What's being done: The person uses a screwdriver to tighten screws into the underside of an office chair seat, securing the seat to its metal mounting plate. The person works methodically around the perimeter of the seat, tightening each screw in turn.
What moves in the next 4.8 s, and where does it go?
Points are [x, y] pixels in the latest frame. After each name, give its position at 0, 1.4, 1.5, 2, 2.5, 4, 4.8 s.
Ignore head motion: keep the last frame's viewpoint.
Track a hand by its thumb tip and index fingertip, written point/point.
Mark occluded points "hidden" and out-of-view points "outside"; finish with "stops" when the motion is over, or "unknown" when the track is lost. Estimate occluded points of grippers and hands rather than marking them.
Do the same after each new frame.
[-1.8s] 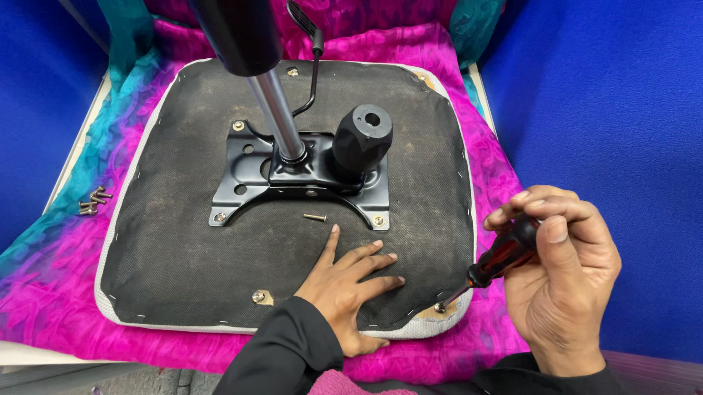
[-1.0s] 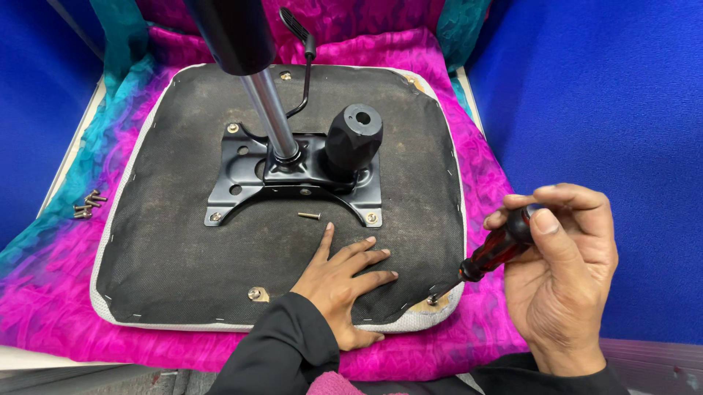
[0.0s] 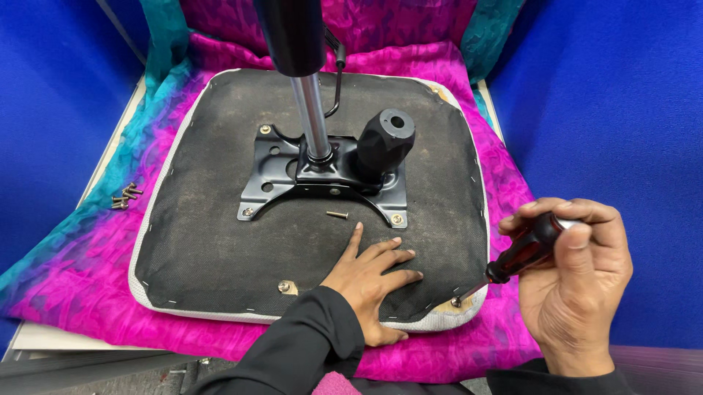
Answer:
red and black screwdriver: [518, 256] [512, 268] [509, 268] [520, 267] [539, 266] [553, 270] [538, 273]
small metal screw: [456, 302] [439, 305] [439, 306] [455, 306] [458, 303] [449, 294] [448, 297]
left hand: [398, 337]/[419, 276] [394, 337]/[412, 274] [394, 338]/[412, 275] [398, 336]/[417, 273] [400, 334]/[414, 271] [394, 328]/[406, 264] [397, 333]/[412, 268]
right hand: [582, 230]/[559, 223] [590, 254]/[565, 243] [586, 253]/[561, 243] [576, 240]/[563, 243] [624, 236]/[605, 245] [639, 250]/[596, 257] [635, 247]/[575, 254]

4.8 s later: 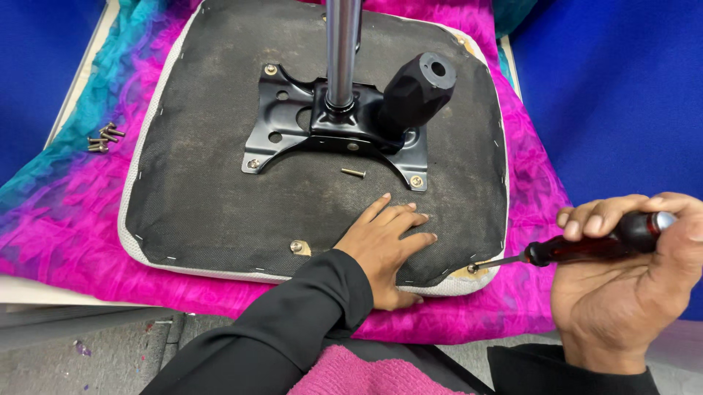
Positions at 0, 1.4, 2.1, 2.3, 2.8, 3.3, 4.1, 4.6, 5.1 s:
red and black screwdriver: [573, 249] [578, 250] [588, 261] [583, 260] [585, 250] [586, 261] stops
small metal screw: [472, 268] [481, 273] stops
right hand: [687, 229]/[618, 232] [698, 219]/[613, 244] outside/[623, 245] [702, 238]/[624, 254] outside/[642, 232] outside/[638, 248] [695, 235]/[637, 253] outside/[632, 259] [691, 242]/[637, 263]

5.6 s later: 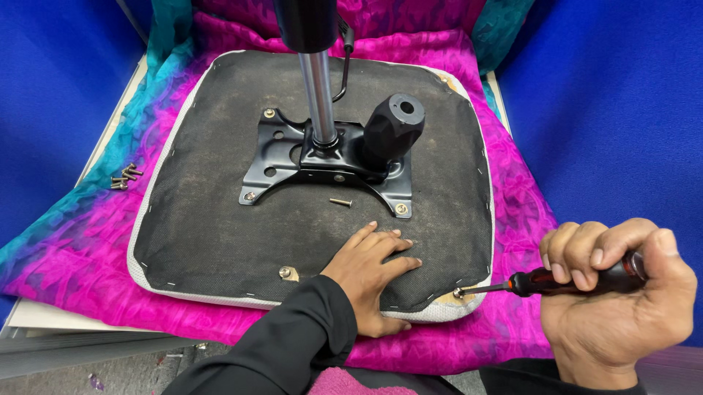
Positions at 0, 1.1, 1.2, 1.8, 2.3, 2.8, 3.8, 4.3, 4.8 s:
red and black screwdriver: [555, 280] [552, 287] [551, 287] [552, 285] [562, 286] [546, 266] [534, 259] [526, 256] [524, 255]
right hand: [671, 242]/[608, 280] [682, 246]/[593, 281] [695, 247]/[591, 282] outside/[589, 288] outside/[591, 294] outside/[588, 254] [655, 213]/[578, 236] [641, 203]/[559, 234] [639, 203]/[555, 234]

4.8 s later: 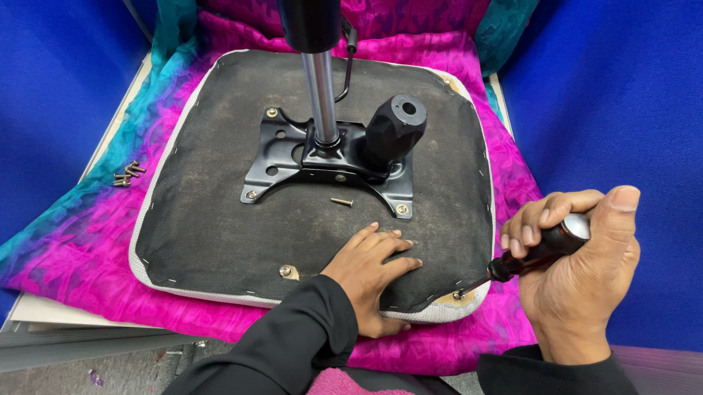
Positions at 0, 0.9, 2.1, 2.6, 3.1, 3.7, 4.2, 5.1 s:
red and black screwdriver: [526, 257] [540, 271] [533, 262] [535, 279] [532, 271] [543, 282] stops
right hand: [642, 206]/[557, 236] [628, 230]/[575, 259] [636, 197]/[565, 233] [674, 259]/[561, 261] [627, 247]/[554, 244] [658, 249]/[567, 267] [648, 258]/[582, 268] [634, 257]/[585, 263]

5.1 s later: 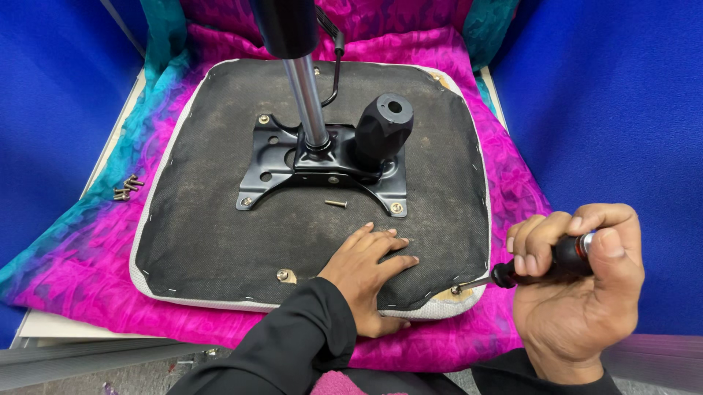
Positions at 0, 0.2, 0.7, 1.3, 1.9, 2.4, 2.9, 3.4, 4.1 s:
right hand: [617, 238]/[572, 247] [621, 229]/[559, 243] [633, 211]/[586, 228] [663, 219]/[575, 250] [683, 227]/[575, 239] [639, 235]/[586, 239] [646, 219]/[582, 235] [655, 215]/[572, 245] [634, 221]/[568, 225]

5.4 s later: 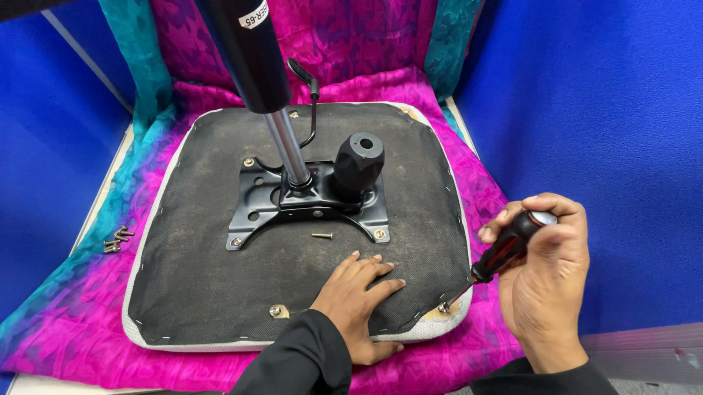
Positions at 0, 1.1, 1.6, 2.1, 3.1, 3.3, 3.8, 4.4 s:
red and black screwdriver: [502, 253] [502, 256] [488, 261] [493, 263] stops
right hand: [561, 228]/[531, 207] [550, 228]/[539, 216] [539, 230]/[513, 223] [541, 223]/[520, 217] [560, 233]/[522, 228] [560, 227]/[514, 226] [554, 227]/[520, 224] [550, 224]/[526, 220]

